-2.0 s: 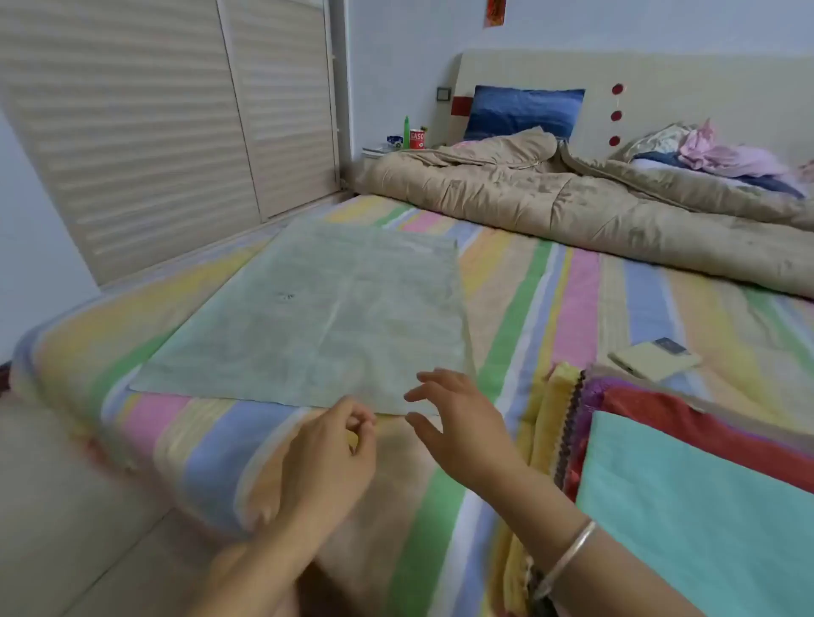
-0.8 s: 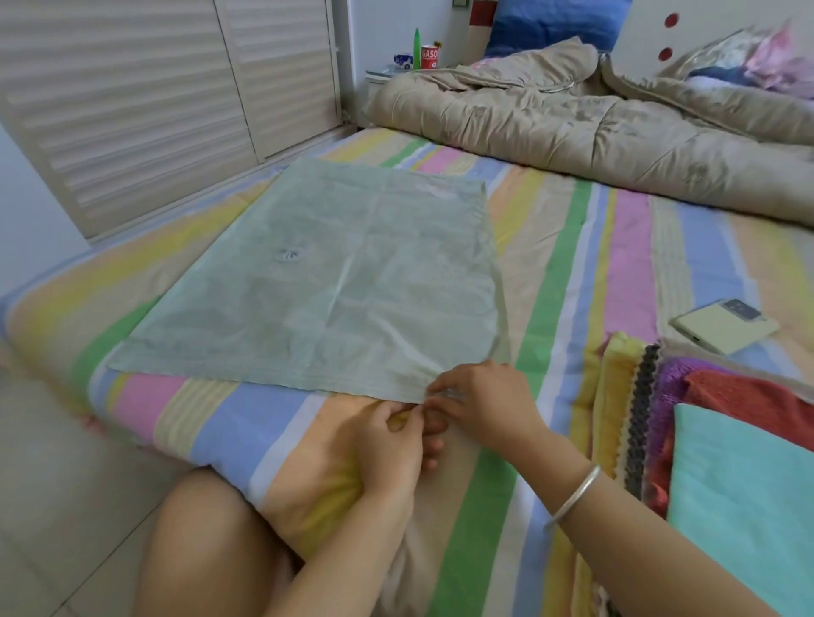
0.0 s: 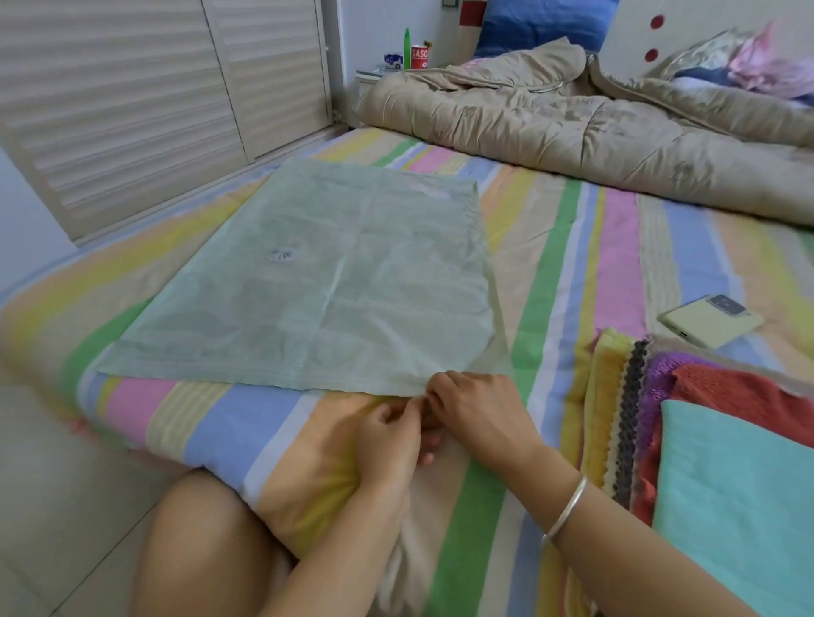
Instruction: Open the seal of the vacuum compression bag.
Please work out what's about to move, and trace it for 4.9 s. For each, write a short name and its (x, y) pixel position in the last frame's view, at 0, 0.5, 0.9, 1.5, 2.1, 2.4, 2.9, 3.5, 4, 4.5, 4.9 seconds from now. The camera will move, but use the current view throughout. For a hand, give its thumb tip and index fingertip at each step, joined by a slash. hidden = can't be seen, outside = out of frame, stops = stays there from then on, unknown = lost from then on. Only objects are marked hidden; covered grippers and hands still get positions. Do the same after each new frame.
translucent green vacuum compression bag: (336, 265) (371, 275) (369, 276) (364, 272) (371, 265) (371, 264) (372, 266) (372, 270) (380, 255) (386, 260) (392, 264)
left hand: (417, 400)/(428, 408) (468, 397)/(484, 408) (464, 406)/(483, 416) (462, 409)/(468, 430) (475, 373)/(480, 406) (456, 358)/(448, 402) (452, 385)/(441, 413) (428, 376)/(423, 409) (395, 299)/(384, 314) (366, 319)/(369, 325) (375, 348)/(378, 357)
right hand: (444, 403)/(451, 406) (506, 388)/(514, 394) (500, 386)/(506, 395) (477, 385)/(477, 394) (507, 339)/(504, 343) (508, 384)/(503, 372) (550, 328)/(555, 330) (456, 333)/(464, 339) (470, 275)/(476, 281) (472, 312)/(463, 287) (398, 283)/(405, 292)

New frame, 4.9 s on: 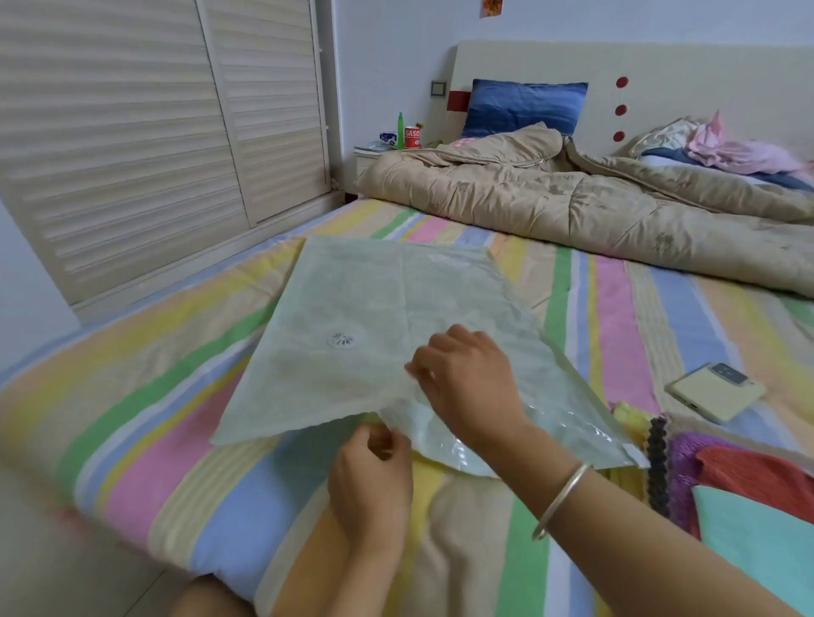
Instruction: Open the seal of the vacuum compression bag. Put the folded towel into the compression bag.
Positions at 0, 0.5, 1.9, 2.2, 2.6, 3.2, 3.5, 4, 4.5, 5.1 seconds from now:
mint green towel: (766, 541) (766, 541) (766, 541) (766, 541) outside outside outside outside outside outside
left hand: (393, 432)/(397, 443) (337, 361)/(335, 388) (557, 495)/(566, 496) outside outside outside (742, 535)/(744, 551) (733, 581)/(686, 531) (751, 557)/(748, 466) outside
right hand: (417, 367)/(424, 376) (444, 327)/(442, 330) (601, 445)/(583, 408) outside outside outside outside outside outside outside

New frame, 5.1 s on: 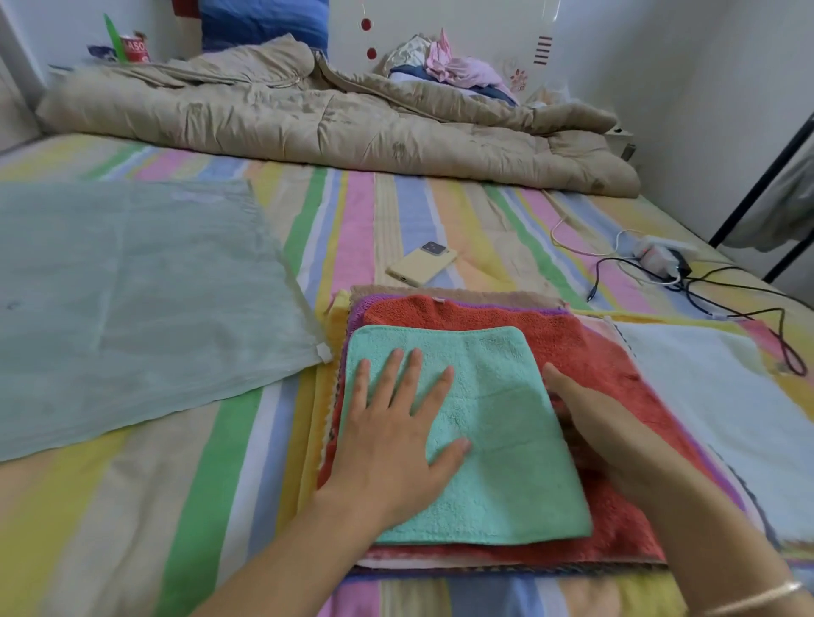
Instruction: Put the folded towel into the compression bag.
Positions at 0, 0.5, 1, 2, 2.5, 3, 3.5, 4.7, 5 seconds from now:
translucent green vacuum compression bag: (121, 299) (121, 299) (121, 299) (121, 299) (121, 299) (121, 299) (107, 311) (101, 300) (98, 302)
mint green towel: (458, 433) (413, 425) (386, 417) (332, 402) (223, 370) (183, 345) (213, 349) (189, 427) (145, 345)
left hand: (465, 434)/(450, 359) (365, 327)/(403, 326) (334, 347)/(343, 332) (328, 389)/(328, 353) (194, 386)/(191, 361) (146, 351)/(179, 360) (82, 442)/(92, 402) (5, 358)/(16, 358) outside
right hand: (536, 367)/(514, 403) (431, 371)/(419, 343) (346, 416)/(360, 364) (324, 387)/(341, 322) (265, 366)/(229, 336) (114, 396)/(187, 381) (205, 369)/(216, 348) (185, 439)/(197, 427) (134, 350)/(150, 341)

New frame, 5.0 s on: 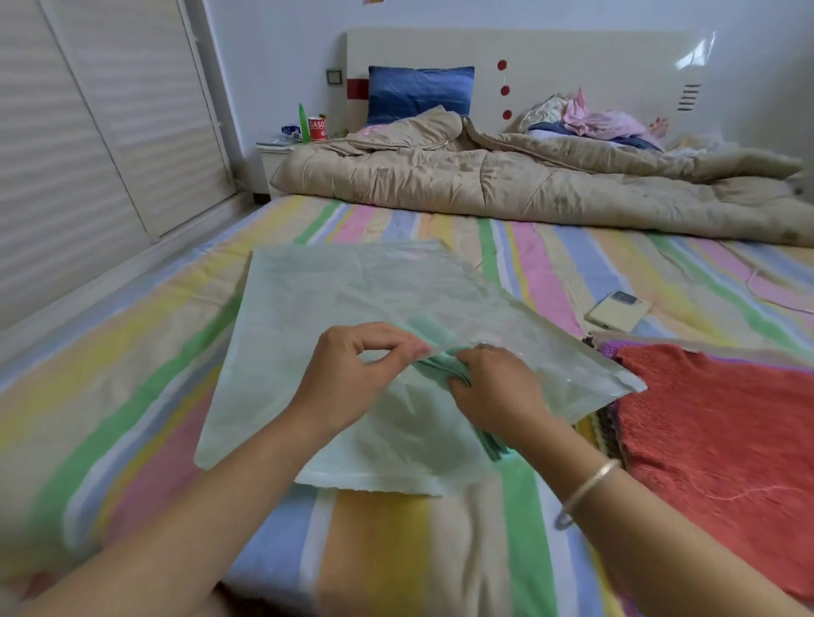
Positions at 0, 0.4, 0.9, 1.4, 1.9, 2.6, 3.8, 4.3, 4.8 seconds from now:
translucent green vacuum compression bag: (382, 331) (425, 388) (428, 370) (408, 346) (437, 351) (423, 336) (410, 329) (407, 325) (401, 318)
mint green towel: (452, 369) (430, 324) (376, 317) (354, 287) (388, 294) (362, 278) (328, 266) stops
left hand: (420, 345)/(429, 345) (377, 296)/(404, 317) (319, 312)/(293, 301) (327, 307)/(288, 302) (380, 322)/(343, 307) (325, 291)/(285, 277) (288, 254)/(297, 266) (288, 260)/(259, 255) (312, 272)/(270, 252)
right hand: (453, 373)/(453, 366) (430, 340)/(428, 330) (379, 339)/(381, 331) (365, 296)/(363, 289) (398, 322)/(405, 304) (387, 282)/(372, 269) (352, 285)/(345, 274) (347, 279)/(338, 264) (326, 293)/(319, 291)

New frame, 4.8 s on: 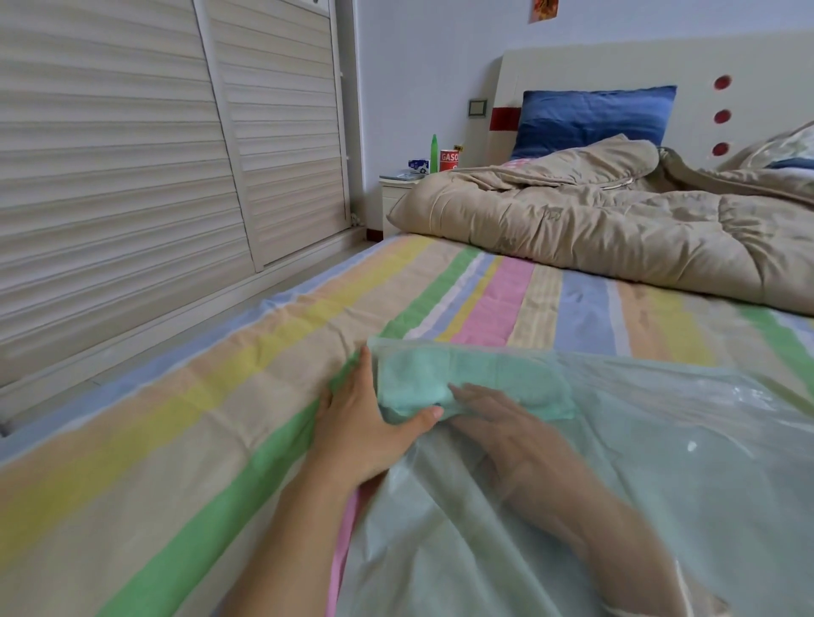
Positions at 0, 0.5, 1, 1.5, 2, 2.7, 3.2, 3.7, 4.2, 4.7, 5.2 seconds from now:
translucent green vacuum compression bag: (598, 502) (603, 494) (588, 496) (608, 578) outside (479, 576) stops
mint green towel: (471, 382) (450, 369) (451, 372) (446, 356) stops
left hand: (446, 405)/(368, 337) (453, 407)/(416, 323) (437, 419)/(422, 363) outside/(594, 502) unknown
right hand: (468, 453)/(448, 434) (459, 426)/(451, 420) (482, 430)/(453, 399) outside unknown

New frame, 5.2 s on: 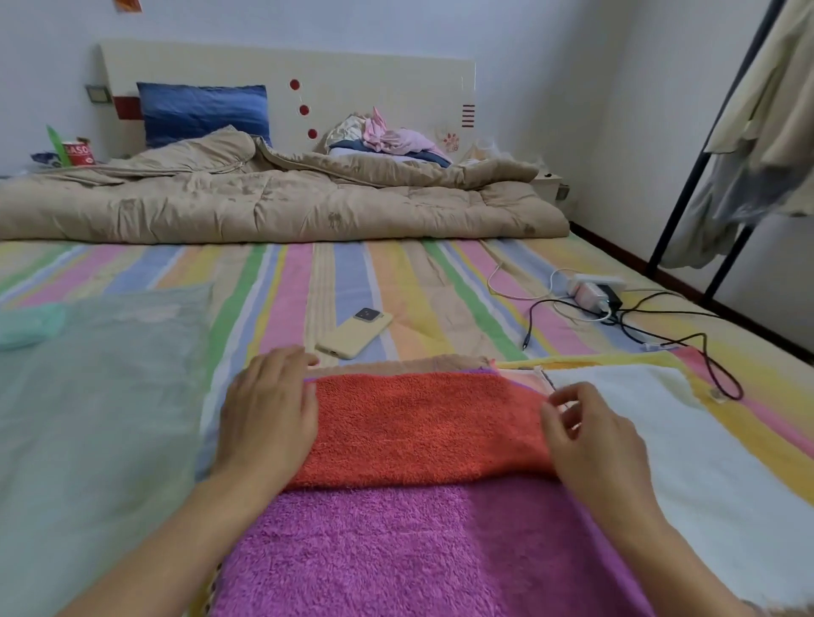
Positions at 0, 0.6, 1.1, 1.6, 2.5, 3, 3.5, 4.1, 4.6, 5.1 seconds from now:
translucent green vacuum compression bag: (95, 426) (95, 426) (95, 426) (95, 426) (95, 426) (95, 426) (95, 426) (95, 426) (63, 477) (70, 461)
red towel: (420, 429) (422, 418) (378, 421) (363, 419) (407, 419) (335, 435) (355, 434) (232, 462) (187, 555) (200, 528)
left hand: (312, 384)/(313, 364) (366, 495)/(331, 396) (275, 407)/(291, 425) (287, 403)/(272, 413) (381, 444)/(360, 378) (274, 393)/(300, 388) (292, 420)/(291, 392) (63, 495)/(62, 485) outside outside
right hand: (541, 409)/(548, 406) (525, 436)/(539, 396) (269, 501)/(275, 422) (410, 426)/(394, 403) (430, 413)/(432, 388) (286, 436)/(304, 389) (327, 414)/(336, 425) (122, 474)/(135, 468) (38, 589)/(93, 555) outside/(108, 569)

